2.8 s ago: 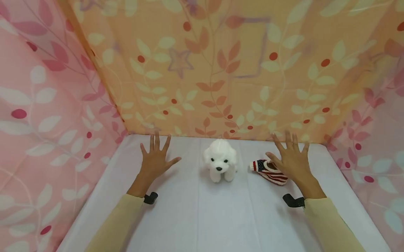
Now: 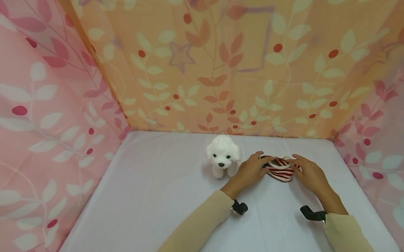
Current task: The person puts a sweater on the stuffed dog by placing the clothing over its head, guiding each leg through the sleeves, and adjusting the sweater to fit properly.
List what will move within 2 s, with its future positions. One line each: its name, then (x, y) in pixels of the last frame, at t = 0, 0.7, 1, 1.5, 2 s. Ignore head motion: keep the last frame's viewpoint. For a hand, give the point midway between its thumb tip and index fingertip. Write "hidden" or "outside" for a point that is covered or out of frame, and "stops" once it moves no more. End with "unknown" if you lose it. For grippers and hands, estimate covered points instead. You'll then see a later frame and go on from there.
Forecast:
red and white striped sweater: (279, 169) (279, 169) (283, 165) (276, 154) (247, 139)
left hand: (271, 164) (268, 160) (271, 156) (264, 145) (234, 127)
right hand: (289, 166) (292, 164) (297, 158) (293, 149) (265, 131)

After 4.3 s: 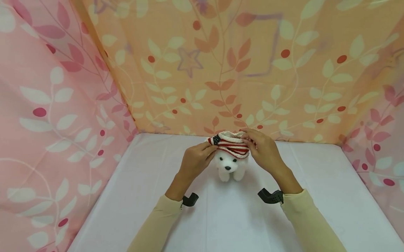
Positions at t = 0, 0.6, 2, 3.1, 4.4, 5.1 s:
red and white striped sweater: (231, 146) (233, 145) (231, 157) stops
left hand: (217, 150) (215, 156) (212, 164) (212, 155) (210, 160) (214, 162)
right hand: (243, 141) (255, 147) (245, 167) (245, 160) (249, 159) (248, 166)

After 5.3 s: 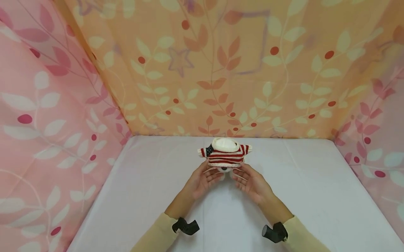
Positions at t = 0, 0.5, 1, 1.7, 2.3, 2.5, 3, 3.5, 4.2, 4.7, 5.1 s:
red and white striped sweater: (225, 156) (225, 157) (226, 162) (225, 163) (225, 164) (225, 164) (225, 165) (225, 168) (225, 173) (225, 174) (227, 176)
white stuffed dog: (225, 168) (225, 168) (225, 168) (225, 168) (225, 168) (225, 168) (225, 152) (225, 154) (225, 157) stops
left hand: (212, 162) (215, 164) (213, 169) (204, 166) (202, 141) (212, 142) (218, 148) (219, 151) (223, 156) stops
right hand: (239, 165) (236, 166) (238, 172) (241, 172) (253, 146) (243, 146) (231, 149) (231, 152) (228, 157) (229, 159) (232, 158)

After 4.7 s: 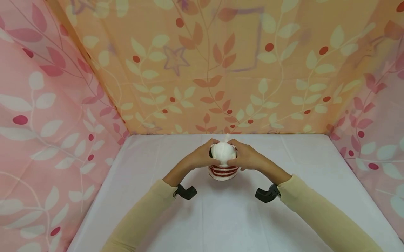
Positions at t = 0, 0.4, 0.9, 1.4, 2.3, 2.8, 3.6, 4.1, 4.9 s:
left hand: (220, 154) (221, 155) (220, 153) (215, 155) (214, 155) (214, 157) (215, 160) (216, 158) (217, 163)
right hand: (226, 155) (229, 155) (234, 154) (237, 154) (238, 156) (240, 157) (237, 162) (234, 159) (236, 162)

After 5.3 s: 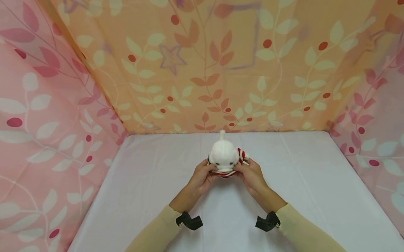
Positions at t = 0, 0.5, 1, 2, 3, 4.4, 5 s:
red and white striped sweater: (224, 174) (225, 173) (224, 174) (227, 172) (227, 173) (226, 172) (225, 164)
white stuffed dog: (223, 157) (224, 156) (223, 159) (224, 162) (224, 162) (224, 161) (227, 169)
left hand: (216, 164) (216, 163) (207, 162) (205, 156) (206, 158) (215, 166) (218, 174)
right hand: (235, 162) (235, 162) (242, 159) (242, 164) (244, 161) (235, 166) (240, 180)

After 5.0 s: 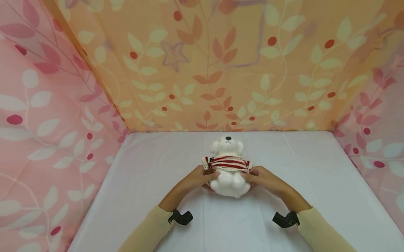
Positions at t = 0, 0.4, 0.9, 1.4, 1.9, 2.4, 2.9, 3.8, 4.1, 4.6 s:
white stuffed dog: (229, 169) (228, 176) stops
left hand: (220, 173) (218, 181) (215, 178) (215, 173) (214, 169) (213, 167) (214, 166) (221, 177) (219, 173) (216, 166)
right hand: (242, 180) (240, 185) (247, 185) (237, 176) (226, 176) (222, 177) (221, 175) (228, 173) (227, 173) (226, 175)

